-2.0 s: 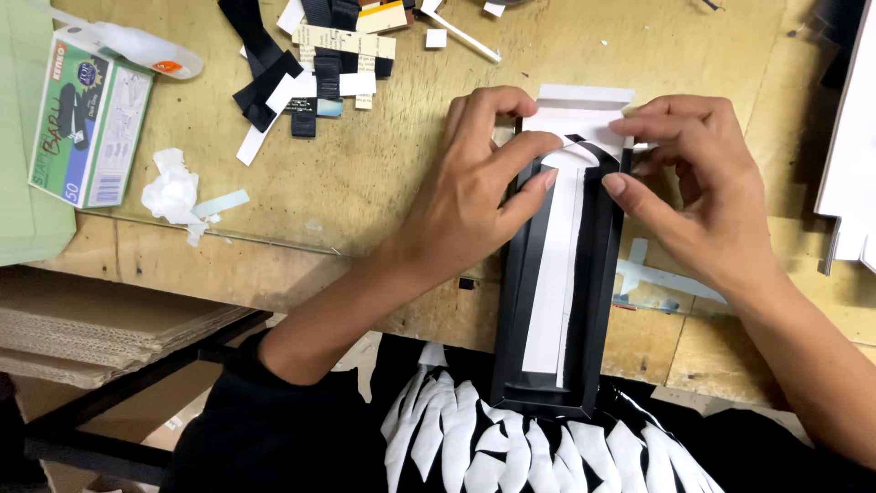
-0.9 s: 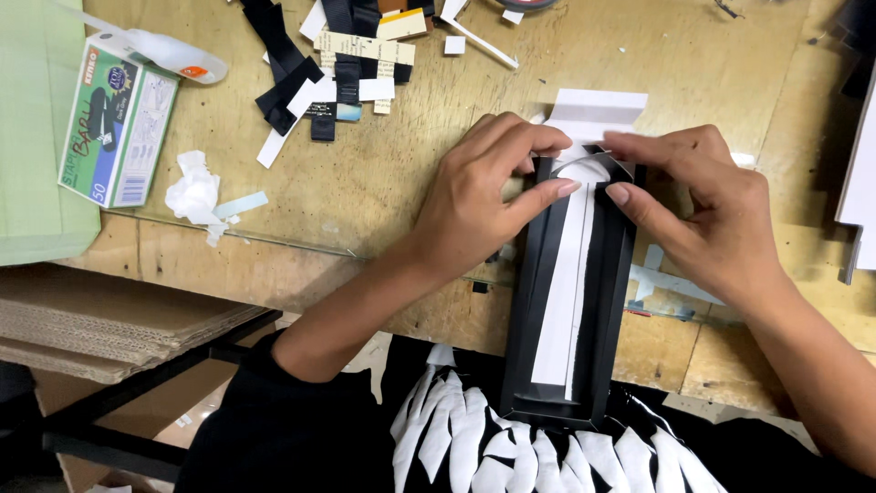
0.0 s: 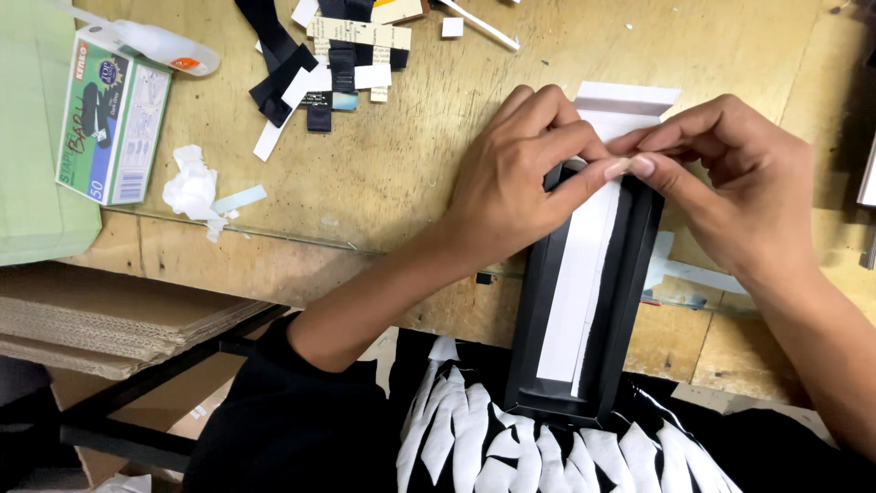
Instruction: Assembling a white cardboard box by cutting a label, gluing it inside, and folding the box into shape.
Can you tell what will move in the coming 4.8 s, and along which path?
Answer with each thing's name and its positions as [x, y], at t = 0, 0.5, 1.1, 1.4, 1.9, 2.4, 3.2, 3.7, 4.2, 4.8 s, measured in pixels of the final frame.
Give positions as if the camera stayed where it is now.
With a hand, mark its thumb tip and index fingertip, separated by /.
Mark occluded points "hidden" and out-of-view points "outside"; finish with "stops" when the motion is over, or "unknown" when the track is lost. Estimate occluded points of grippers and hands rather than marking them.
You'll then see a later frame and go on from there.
black cardboard box tray with white inside: [584, 281] [578, 280] [575, 285] [579, 288] [584, 291] [578, 297] [570, 294] [681, 262] [690, 245] [709, 237]
left hand: [624, 176]/[600, 169] [598, 152]/[583, 113] [589, 160]/[577, 149] [551, 159]/[562, 157] [552, 170]/[569, 165] [571, 183]/[564, 177] [538, 172]/[555, 195] [540, 209]/[524, 197] [557, 229]/[555, 195] [557, 205]/[558, 205]
right hand: [629, 163]/[651, 148] [640, 166]/[691, 124] [641, 157]/[684, 124] [646, 160]/[647, 153] [641, 169]/[652, 160] [622, 196]/[628, 160] [626, 194]/[625, 167] [614, 140]/[614, 129] [606, 133]/[614, 139] [610, 291]/[628, 227]

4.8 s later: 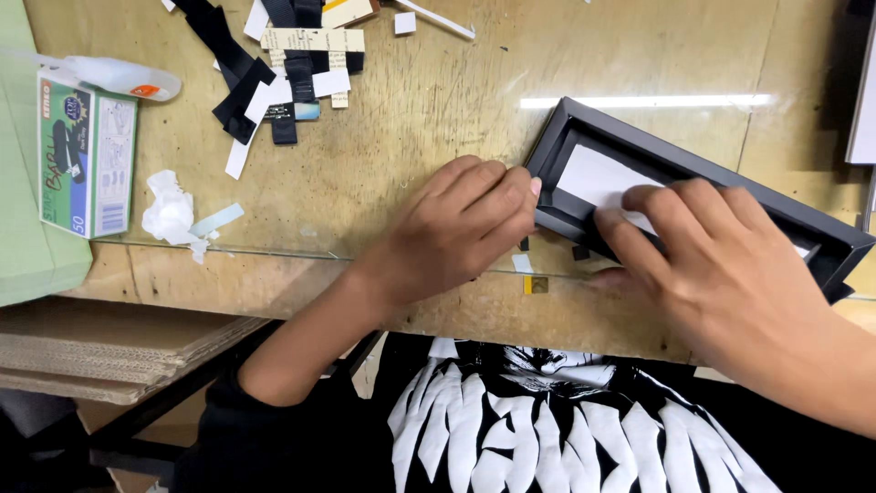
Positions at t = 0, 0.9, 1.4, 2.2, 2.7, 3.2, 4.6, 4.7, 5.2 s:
black cardboard box tray with white inside: [691, 212] [682, 186] [684, 183] [677, 201] [685, 197] [681, 197] [686, 195] stops
left hand: [529, 193]/[530, 194] [554, 296]/[530, 253] [558, 296]/[547, 244] [537, 306]/[549, 242] [551, 296]/[552, 242] [553, 295]/[548, 239] [538, 270]/[543, 242] [538, 268]/[542, 241] [536, 271]/[532, 250]
right hand: [597, 276]/[609, 209] [671, 260]/[664, 231] [609, 279]/[687, 203] [613, 305]/[610, 229] [576, 298]/[559, 240] [568, 281]/[577, 262] [569, 271]/[563, 245] [567, 269]/[559, 244] [588, 274]/[544, 247]

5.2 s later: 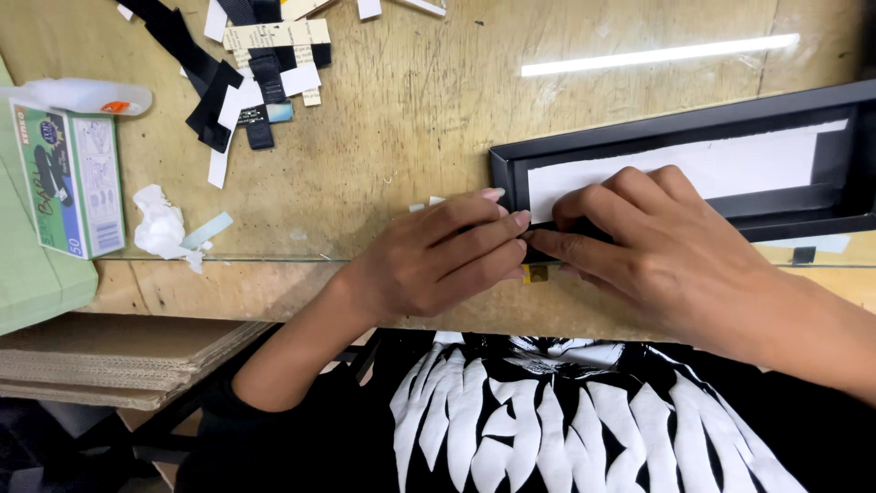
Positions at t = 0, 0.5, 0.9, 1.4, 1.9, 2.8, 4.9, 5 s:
black cardboard box tray with white inside: [687, 174] [571, 165] [608, 185] [572, 190] [563, 190] [559, 183] hidden hidden
left hand: [523, 264]/[517, 243] [562, 338]/[589, 254] [560, 244]/[536, 127] [633, 324]/[605, 247] [652, 309]/[633, 280] [649, 278]/[621, 274] [678, 210]/[676, 203] [679, 214]/[682, 205]
right hand: [584, 260]/[535, 234] [684, 281]/[676, 288] [725, 302]/[681, 273] [709, 294]/[672, 269] [666, 328]/[666, 287] [649, 300]/[666, 300] unknown

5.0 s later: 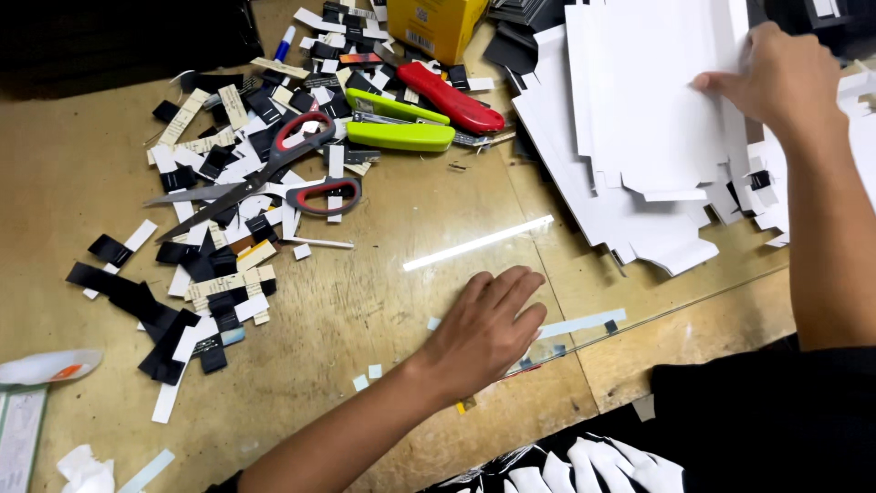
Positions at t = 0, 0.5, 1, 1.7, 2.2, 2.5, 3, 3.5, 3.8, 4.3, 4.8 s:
flat white die-cut cardboard blank: [657, 93] [563, 232] [501, 317] [503, 317] [495, 319] [499, 317] [513, 317] [494, 320] [506, 312] stops
cream card strip with black ribbon loop: [230, 283] [230, 283] [230, 283] [230, 283] [230, 283] [230, 283] [230, 283] [230, 283] [229, 293] [232, 285] [229, 252]
left hand: [532, 324]/[529, 317] [324, 178]/[394, 148] [386, 267]/[376, 270] [368, 261]/[398, 242] [389, 259]/[409, 233] [404, 243]/[412, 211] [419, 235]/[437, 211] [391, 242]/[405, 217] [418, 239]/[421, 213] [415, 231]/[418, 211] [413, 225]/[420, 208]
right hand: [692, 79]/[755, 69] [614, 197]/[621, 159] [548, 271]/[558, 241] [542, 274]/[545, 238] [490, 208]/[470, 173] [337, 186]/[331, 184] [235, 248]/[207, 253] [255, 231]/[258, 221] [255, 271]/[227, 268] [246, 265]/[219, 263] [245, 235]/[249, 230]

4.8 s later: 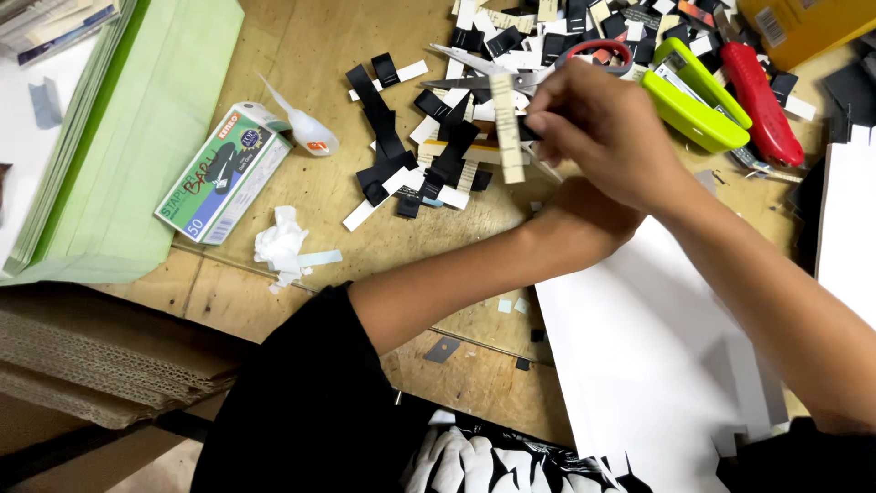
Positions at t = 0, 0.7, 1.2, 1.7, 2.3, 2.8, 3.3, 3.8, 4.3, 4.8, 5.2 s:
cream card strip with black ribbon loop: [509, 127] [800, 137] [757, 179] [753, 176] [741, 156] [797, 169] [781, 171] [789, 175] [764, 168] [782, 190] [773, 192]
left hand: [627, 204]/[641, 193] [753, 166]/[740, 178] [732, 187]/[741, 187] [744, 179]/[750, 169] [730, 162]/[706, 167] [766, 171]/[773, 145] [762, 182]/[750, 186] [779, 192]/[755, 193] [766, 173]/[743, 179] [764, 189]/[753, 198] [761, 202]/[796, 154]
right hand: [531, 120]/[540, 118] [806, 168]/[798, 180] [760, 169]/[785, 164] [760, 168]/[775, 176] [736, 185]/[769, 173] [774, 182]/[794, 154] [764, 180]/[764, 156] [773, 182]/[763, 178] [796, 177]/[743, 165] [767, 198]/[763, 190] [764, 201]/[757, 193]

